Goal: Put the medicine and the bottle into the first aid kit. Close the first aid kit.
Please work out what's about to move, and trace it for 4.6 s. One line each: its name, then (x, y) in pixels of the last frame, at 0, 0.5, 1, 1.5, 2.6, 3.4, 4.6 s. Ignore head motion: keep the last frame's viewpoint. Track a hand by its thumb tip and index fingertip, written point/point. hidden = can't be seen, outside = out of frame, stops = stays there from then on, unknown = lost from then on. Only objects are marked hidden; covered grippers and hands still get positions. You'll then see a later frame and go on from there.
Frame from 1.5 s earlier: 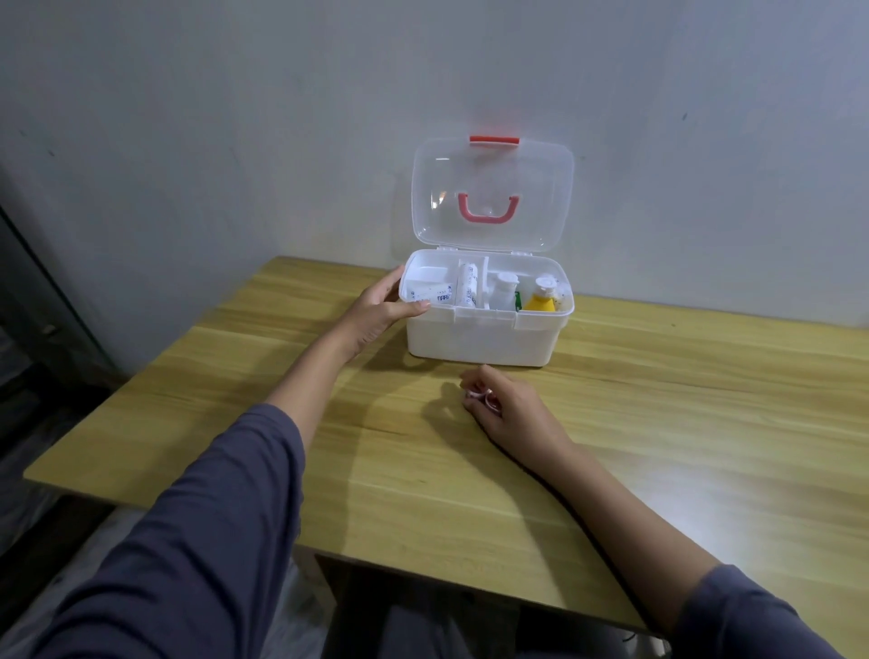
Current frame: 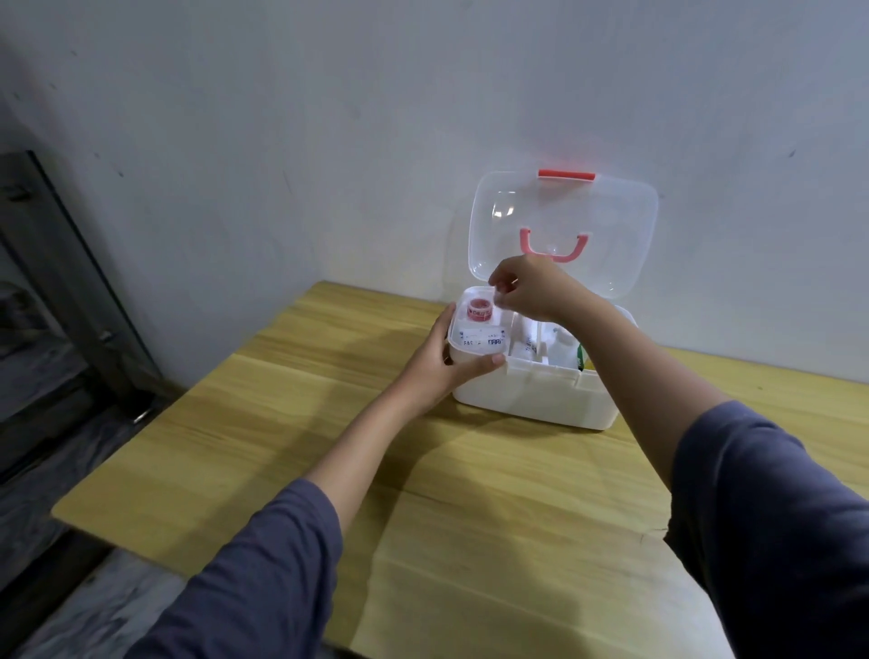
clear first aid kit lid with red handle: (562, 232) (562, 232) (562, 232) (562, 232) (558, 235) (560, 309) (557, 317)
left hand: (498, 363)/(480, 311) (503, 361)/(478, 308) (498, 361)/(478, 309) (496, 361)/(474, 307) (502, 360)/(473, 302) (517, 366)/(489, 314) (515, 349)/(476, 310)
right hand: (500, 293)/(491, 283) (493, 310)/(491, 294) (495, 323)/(491, 306) (493, 321)/(488, 306) (642, 174)/(634, 183) (635, 351)/(639, 327) (579, 382)/(595, 321)

